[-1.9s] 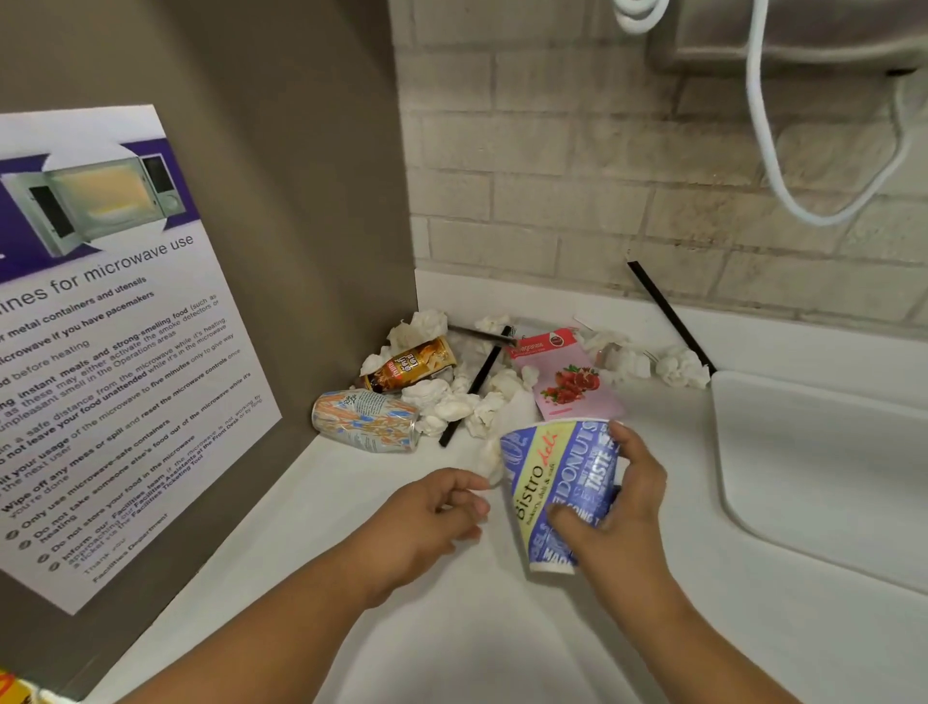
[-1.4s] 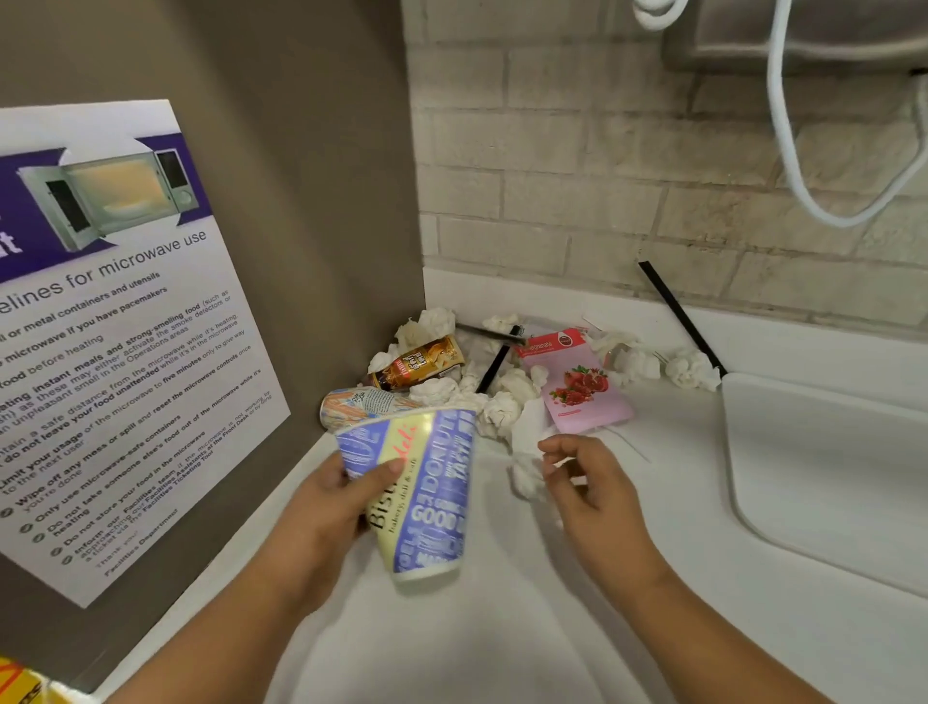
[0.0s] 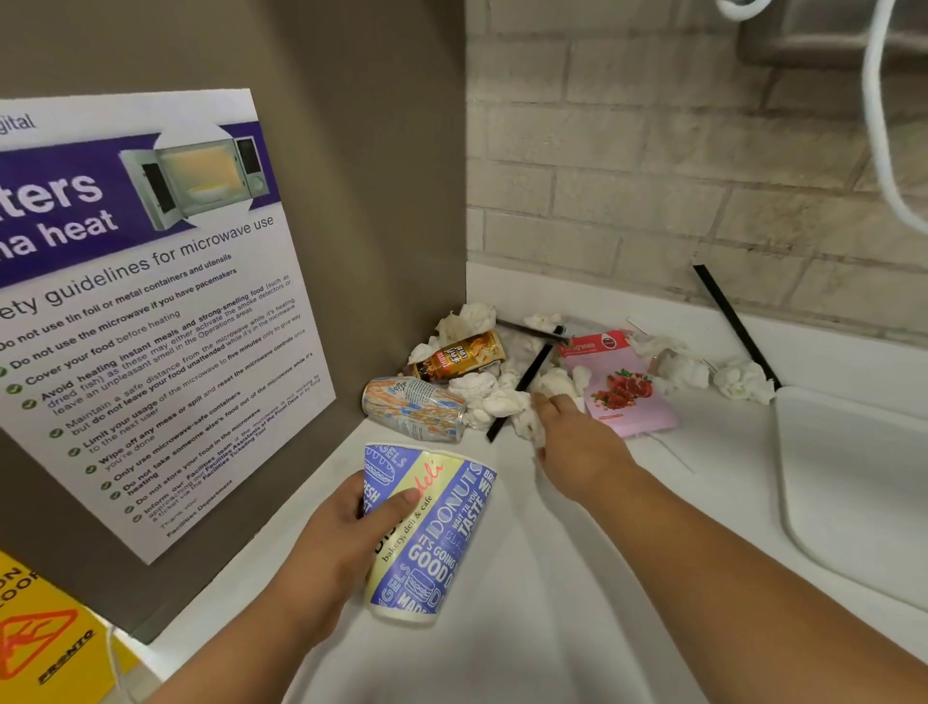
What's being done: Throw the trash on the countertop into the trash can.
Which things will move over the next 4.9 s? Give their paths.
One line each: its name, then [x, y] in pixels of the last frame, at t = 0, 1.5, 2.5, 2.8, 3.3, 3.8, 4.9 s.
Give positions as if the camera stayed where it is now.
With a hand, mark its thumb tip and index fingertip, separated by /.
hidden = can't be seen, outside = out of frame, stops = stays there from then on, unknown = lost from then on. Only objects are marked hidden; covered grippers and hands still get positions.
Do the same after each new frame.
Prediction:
blue and yellow paper cup: [420, 530] outside outside outside outside outside outside
crumpled white tissue: [534, 431] outside outside outside outside outside hidden
left hand: [419, 494]/[415, 481] outside outside outside outside outside outside
right hand: [548, 449]/[540, 389] outside outside outside outside outside outside

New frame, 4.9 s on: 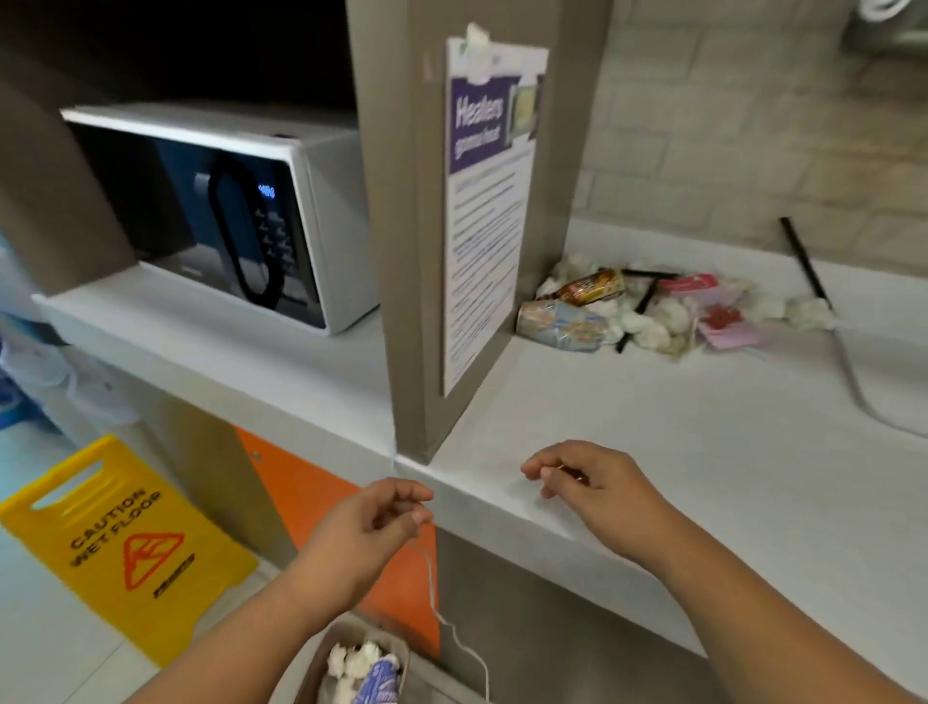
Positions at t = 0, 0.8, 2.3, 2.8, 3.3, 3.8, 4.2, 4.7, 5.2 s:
orange and blue patterned can: [563, 325] [572, 321] [563, 364] [566, 376] [519, 430] [281, 592] [266, 655] outside outside
brown coffee bottle: [587, 287] [587, 287] [571, 295] [598, 275] [610, 333] [371, 576] [359, 622] [348, 655] [341, 682]
left hand: [425, 516]/[434, 498] [566, 386]/[579, 377] [583, 396]/[551, 349] [589, 412]/[559, 357] [542, 481]/[507, 418] [293, 661]/[269, 599] [282, 680]/[251, 658] outside outside
right hand: [545, 470]/[523, 474] [619, 340]/[603, 323] [583, 292]/[565, 275] [602, 302]/[597, 262] [574, 356]/[569, 308] [338, 579]/[342, 532] [359, 636]/[336, 612] [361, 675]/[343, 675] outside/[333, 688]

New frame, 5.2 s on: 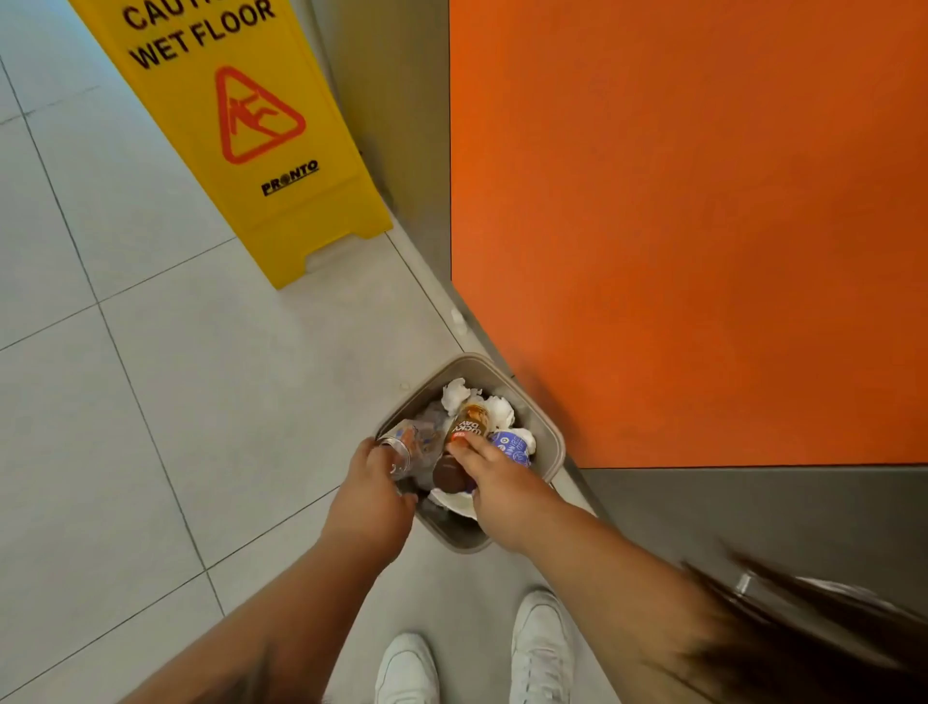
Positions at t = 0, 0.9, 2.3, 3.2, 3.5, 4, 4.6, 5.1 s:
left hand: [412, 488]/[399, 451] [349, 625]/[342, 525] unknown
right hand: [483, 494]/[447, 439] [730, 542]/[637, 485] unknown

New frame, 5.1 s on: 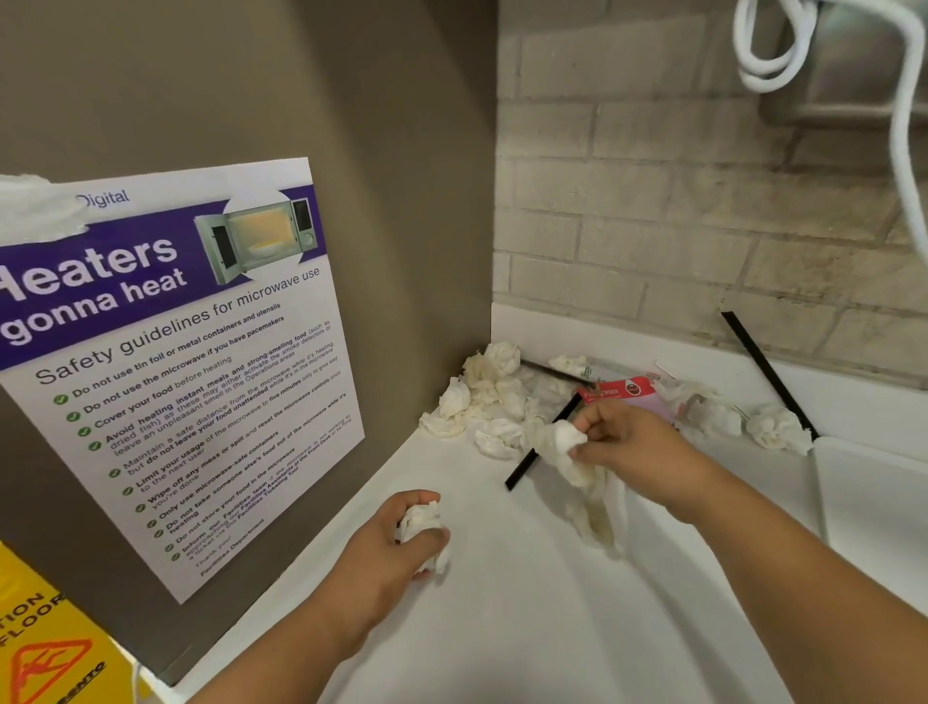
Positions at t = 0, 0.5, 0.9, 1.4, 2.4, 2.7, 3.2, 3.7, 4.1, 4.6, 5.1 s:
small crumpled white tissue ball: [425, 534] [377, 566] [298, 629] outside outside outside outside outside outside hidden hidden
large stained tissue wad: [579, 472] [523, 466] [425, 526] outside outside outside outside outside outside hidden hidden
flat white paper scrap: [615, 511] [568, 549] [568, 549] [568, 549] [568, 549] [568, 549] [568, 549] [568, 549] [568, 549] [568, 549] [558, 546]
left hand: [445, 534]/[444, 499] [402, 561]/[405, 520] [327, 633]/[347, 574] outside outside outside outside outside outside outside/[250, 693] [456, 594]/[470, 575]
right hand: [567, 454]/[568, 436] [536, 441]/[537, 427] [451, 499]/[447, 479] outside outside outside outside outside outside [351, 659]/[304, 667] [596, 554]/[586, 515]

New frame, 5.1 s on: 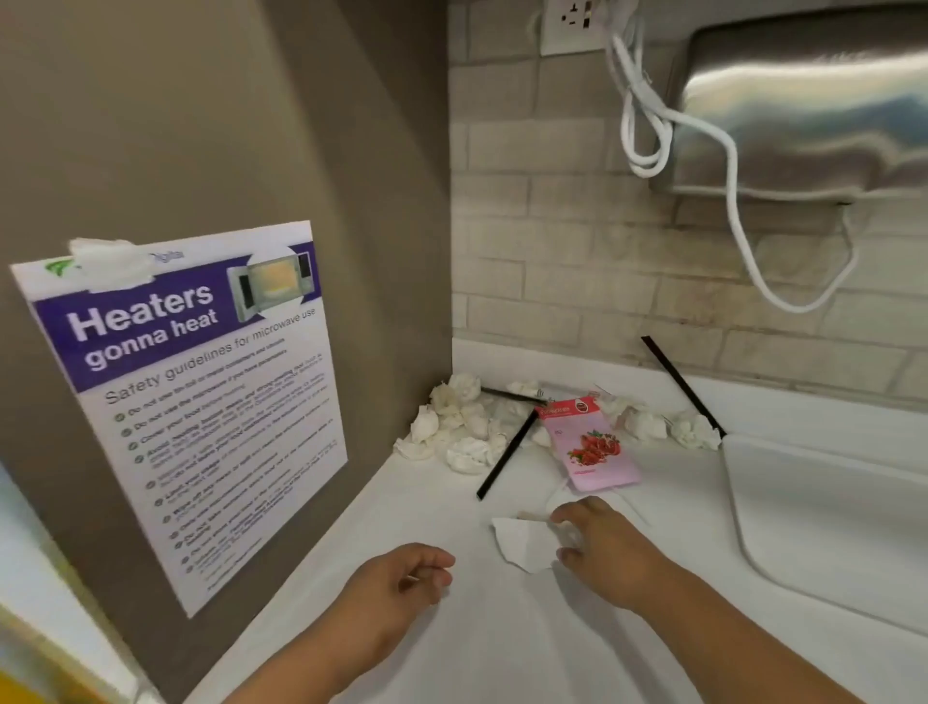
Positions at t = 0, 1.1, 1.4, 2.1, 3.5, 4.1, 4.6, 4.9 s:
flat white paper scrap: [526, 541] [477, 556] [476, 568] [490, 547] [458, 568] [439, 549] [416, 569] [391, 611]
white bendy straw: [554, 495] [543, 525] [540, 533] [509, 516] [471, 581] [455, 579] [435, 593] [405, 625]
pink pomegranate pouch: [589, 443] [589, 443] [589, 443] [589, 443] [529, 538] [487, 504] [466, 517] [455, 554]
white bendy straw: hidden hidden [628, 466] [628, 466] [628, 466] [589, 473] [565, 482] [561, 541]
left hand: [445, 582]/[456, 565] [489, 563]/[494, 539] [470, 559]/[506, 538] [507, 499]/[520, 520] [494, 511]/[486, 536] [458, 487]/[465, 499] [435, 502]/[444, 519] [414, 531]/[423, 555]
right hand: [558, 541]/[548, 511] [571, 504]/[537, 485] [557, 534]/[533, 529] [539, 467]/[535, 455] [571, 523]/[545, 509] [585, 480]/[585, 472] [574, 497]/[554, 477] [547, 517]/[521, 482]

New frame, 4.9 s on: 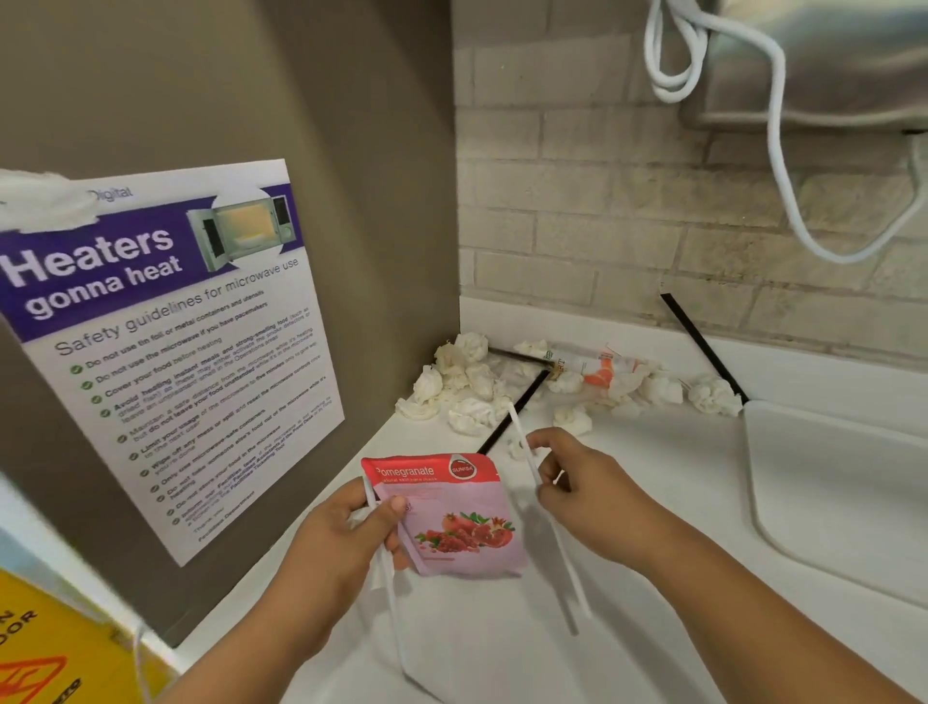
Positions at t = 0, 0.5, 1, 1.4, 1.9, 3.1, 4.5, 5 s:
flat white paper scrap: [376, 569] outside outside hidden hidden hidden hidden hidden
white bendy straw: [389, 584] outside outside outside outside outside outside outside
pink pomegranate pouch: [448, 514] [123, 683] outside outside outside outside outside outside
white bendy straw: [548, 508] outside outside outside outside hidden hidden hidden
left hand: [400, 492]/[407, 515] [83, 649]/[73, 685] outside outside outside outside outside outside
right hand: [542, 481]/[517, 445] [299, 590]/[286, 601] outside outside outside outside outside outside

